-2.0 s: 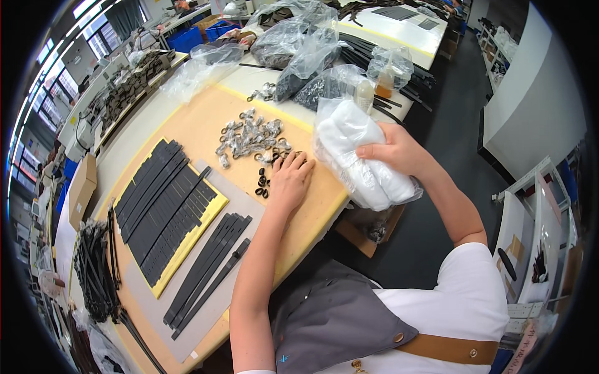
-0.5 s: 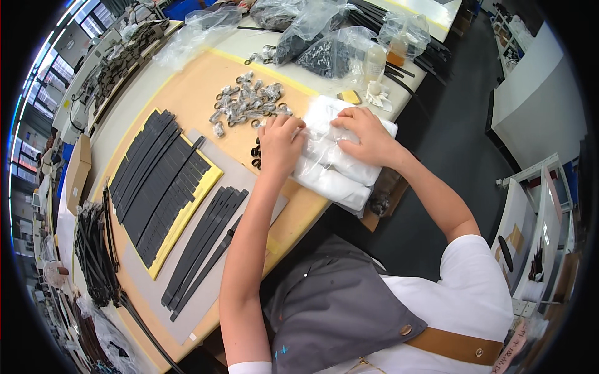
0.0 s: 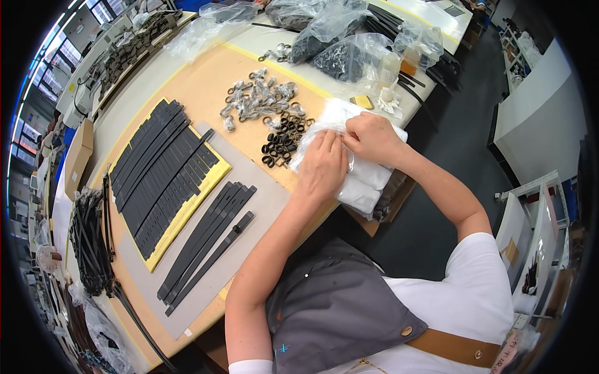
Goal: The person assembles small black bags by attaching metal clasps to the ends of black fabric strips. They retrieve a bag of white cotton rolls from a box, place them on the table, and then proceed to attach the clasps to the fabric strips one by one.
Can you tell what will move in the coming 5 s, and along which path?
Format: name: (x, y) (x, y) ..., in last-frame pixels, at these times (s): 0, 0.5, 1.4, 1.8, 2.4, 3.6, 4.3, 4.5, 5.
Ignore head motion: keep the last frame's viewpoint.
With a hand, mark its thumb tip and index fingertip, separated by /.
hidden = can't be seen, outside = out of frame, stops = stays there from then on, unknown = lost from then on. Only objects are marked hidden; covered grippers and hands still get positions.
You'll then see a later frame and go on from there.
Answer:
clear plastic bag of white rolls: (354, 164) (356, 154) (348, 153) (349, 153) (346, 154) (346, 159) (349, 155) (352, 158) (389, 120)
left hand: (346, 153)/(342, 141) (344, 161)/(342, 142) (306, 89)/(303, 95) (310, 96)/(302, 99) (284, 93)/(281, 98) (304, 114)/(292, 87) (267, 117)/(260, 119) (270, 112)/(264, 104) (375, 193)/(354, 146)
right hand: (348, 137)/(355, 136) (353, 101)/(361, 97) (311, 71)/(318, 72) (323, 66)/(333, 70) (357, 163)/(364, 154) (286, 101)/(289, 104) (331, 93)/(337, 102) (318, 90)/(329, 100) (457, 19)/(449, 36)

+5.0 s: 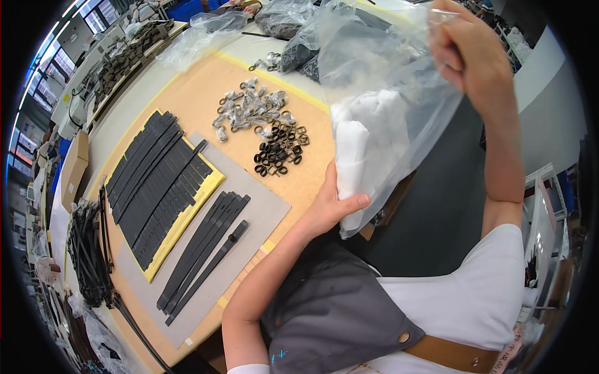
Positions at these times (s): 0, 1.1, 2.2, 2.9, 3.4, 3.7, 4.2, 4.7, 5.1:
clear plastic bag of white rolls: (379, 126) (318, 37) (304, 199) (316, 207) (328, 229) (323, 235) (335, 238) (356, 261) (309, 247)
white wrapped roll of buckles: hidden hidden hidden (302, 179) (333, 202) (359, 214) (423, 248) (443, 287) (515, 235)
white wrapped roll of buckles: hidden hidden hidden hidden (333, 177) (352, 187) (390, 212) (415, 258) (492, 196)
left hand: (368, 197)/(347, 152) (252, 144)/(302, 122) (274, 198)/(287, 176) (287, 197)/(297, 176) (277, 205)/(289, 188) (240, 211)/(258, 185) (213, 223)/(257, 190) (272, 251)/(299, 213) (203, 263)/(221, 226)
right hand: (444, 23)/(436, 40) outside (312, 197)/(315, 151) (336, 194)/(331, 152) (369, 225)/(357, 169) (397, 222)/(371, 193) (475, 229)/(427, 192) (489, 278)/(451, 251) (562, 200)/(520, 158)

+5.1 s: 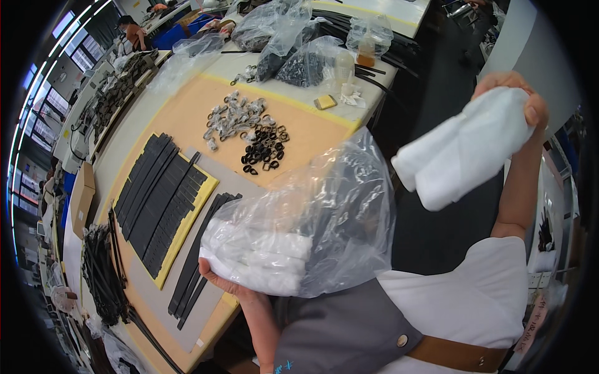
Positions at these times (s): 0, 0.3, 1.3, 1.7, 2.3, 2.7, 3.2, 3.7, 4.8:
clear plastic bag of white rolls: (295, 234) (221, 237) (359, 189) (419, 76) (371, 70) (361, 73) (369, 72) stops
white wrapped roll of buckles: (473, 161) (341, 93) (314, 133) stops
white wrapped roll of buckles: (447, 138) (335, 72) (320, 120) stops
small translucent plastic bottle: (344, 69) (344, 69) (344, 69) (344, 69) (340, 68) (338, 68) (334, 67) (324, 67) (330, 39)
left hand: (200, 260)/(215, 227) (169, 280)/(175, 248) (301, 167)/(312, 151) (313, 174)/(308, 157) (304, 180)/(303, 167) unknown
right hand: (531, 117)/(471, 95) (364, 104)/(351, 71) (384, 177)/(352, 160) (426, 89)/(422, 78) (387, 72)/(380, 64) (378, 76)/(379, 67) (343, 74)/(342, 64) (323, 77)/(329, 55) (336, 32)/(324, 28)

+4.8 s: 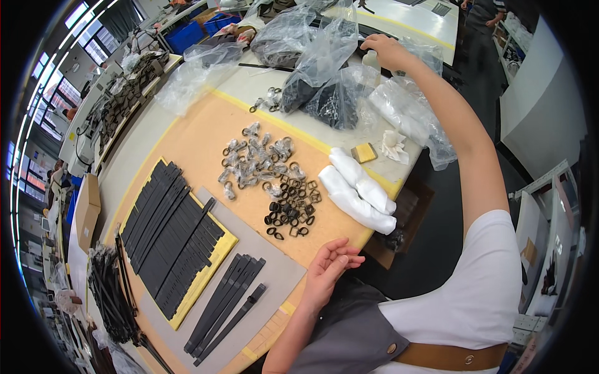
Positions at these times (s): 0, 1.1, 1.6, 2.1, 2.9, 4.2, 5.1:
white wrapped roll of buckles: (355, 203) (355, 203) (355, 203) (355, 203) (341, 203) (362, 209) (357, 229)
white wrapped roll of buckles: (362, 180) (362, 180) (362, 180) (362, 180) (362, 180) (345, 157) (348, 182)
crumpled white rag: (394, 147) (390, 144) (383, 144) (366, 177) stops
right hand: (378, 56)/(365, 49) (387, 127)/(386, 126) (382, 123)/(383, 119) (408, 159)/(408, 162) (362, 213)/(355, 199) (367, 161)/(369, 150) (372, 225)/(375, 220)

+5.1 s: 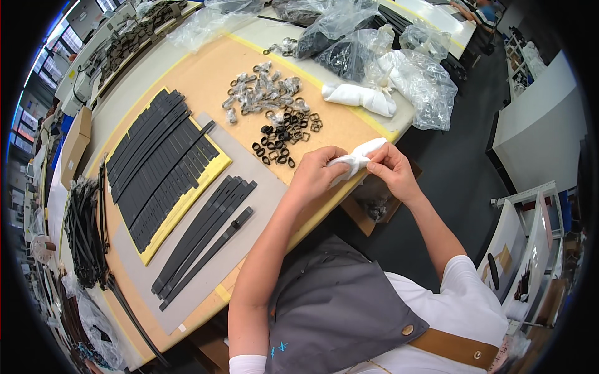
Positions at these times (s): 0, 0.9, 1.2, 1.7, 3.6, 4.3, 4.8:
white wrapped roll of buckles: (356, 160) (351, 167) (351, 171) (342, 182) (339, 55) (348, 39) hidden
left hand: (344, 168)/(343, 154) (343, 165)/(342, 159) (344, 168)/(345, 160) (342, 152)/(346, 160) (325, 130)/(340, 130) (332, 129)/(345, 133) (328, 129)/(342, 128)
right hand: (369, 165)/(371, 162) (351, 174)/(363, 170) (361, 170)/(367, 173) (356, 180)/(363, 178) outside unknown

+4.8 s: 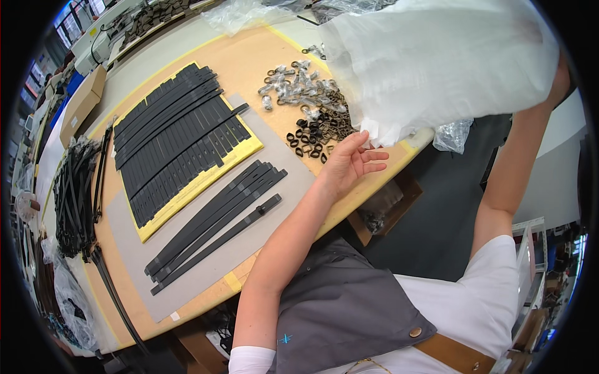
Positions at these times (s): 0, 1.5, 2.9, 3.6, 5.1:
white wrapped roll of buckles: hidden (382, 251) (409, 179) (409, 179) hidden
left hand: (365, 133)/(375, 135) (373, 240)/(374, 230) (356, 266)/(358, 256) (262, 221)/(257, 209) (265, 216)/(257, 207)

